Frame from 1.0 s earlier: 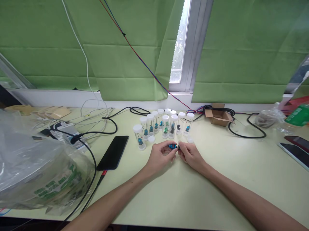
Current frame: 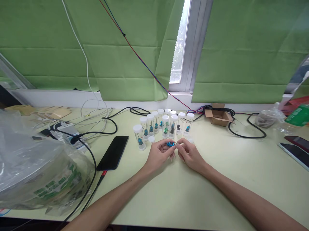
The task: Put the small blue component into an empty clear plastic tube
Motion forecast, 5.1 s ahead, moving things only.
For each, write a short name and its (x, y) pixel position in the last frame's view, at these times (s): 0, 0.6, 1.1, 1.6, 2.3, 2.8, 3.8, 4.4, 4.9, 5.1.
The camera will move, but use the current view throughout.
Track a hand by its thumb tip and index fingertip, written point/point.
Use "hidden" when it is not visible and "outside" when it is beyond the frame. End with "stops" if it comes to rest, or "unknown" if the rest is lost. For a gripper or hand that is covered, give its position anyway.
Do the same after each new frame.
right hand: (178, 146)/(177, 149) (179, 143)/(182, 156) (180, 142)/(181, 157) (177, 146)/(176, 147) (179, 144)/(182, 155) (179, 143)/(181, 156) (177, 145)/(175, 149) (177, 144)/(180, 153) stops

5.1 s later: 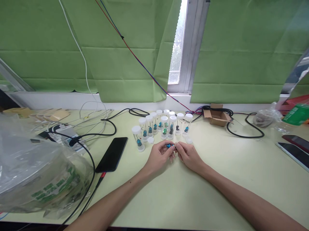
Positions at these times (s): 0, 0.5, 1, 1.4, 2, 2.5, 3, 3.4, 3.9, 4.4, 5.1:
right hand: (177, 144)/(180, 155) (177, 144)/(179, 155) (176, 144)/(177, 153) (176, 145)/(178, 153) (177, 144)/(179, 155) (176, 145)/(177, 149) (177, 144)/(181, 153) (177, 144)/(180, 154) stops

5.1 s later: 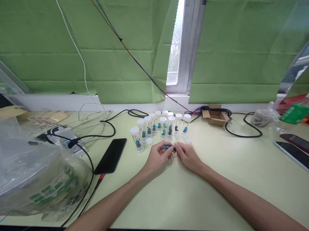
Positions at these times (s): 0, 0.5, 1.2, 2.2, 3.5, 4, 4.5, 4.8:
right hand: (176, 144)/(179, 156) (176, 145)/(179, 156) (176, 145)/(179, 156) (175, 145)/(179, 156) (176, 145)/(179, 156) (174, 146)/(174, 150) (175, 146)/(178, 153) (176, 144)/(179, 155)

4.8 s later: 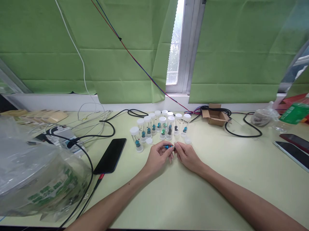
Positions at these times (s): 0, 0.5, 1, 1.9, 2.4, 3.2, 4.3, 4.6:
left hand: (174, 147)/(175, 147) (171, 145)/(173, 146) (173, 147)/(175, 147) (174, 146)/(175, 148) (172, 144)/(174, 146) (168, 141)/(174, 147) (169, 143)/(173, 150) (170, 144)/(174, 149)
right hand: (175, 144)/(179, 155) (173, 148)/(174, 149) (175, 145)/(177, 155) (175, 145)/(177, 155) (173, 147)/(174, 151) (174, 147)/(177, 154) (174, 146)/(179, 154) (174, 145)/(179, 156)

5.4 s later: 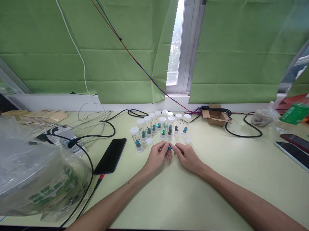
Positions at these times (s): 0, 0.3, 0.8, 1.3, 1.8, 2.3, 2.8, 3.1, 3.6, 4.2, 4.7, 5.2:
right hand: (174, 147)/(179, 155) (174, 145)/(178, 155) (173, 149)/(174, 152) (175, 145)/(178, 156) (172, 150)/(174, 153) (173, 147)/(179, 157) (173, 148)/(173, 149) (173, 148)/(176, 154) (175, 145)/(177, 157) (173, 149)/(174, 153) (175, 146)/(176, 156) (172, 150)/(173, 148)

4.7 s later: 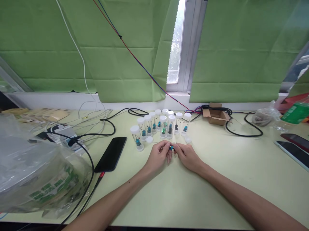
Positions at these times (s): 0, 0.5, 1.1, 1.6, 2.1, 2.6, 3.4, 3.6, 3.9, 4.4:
right hand: (175, 144)/(176, 155) (172, 148)/(173, 147) (174, 146)/(177, 155) (172, 147)/(174, 149) (173, 147)/(178, 155) (175, 144)/(177, 155) (173, 146)/(178, 155) (174, 145)/(177, 156) (174, 145)/(175, 151) (173, 147)/(175, 151)

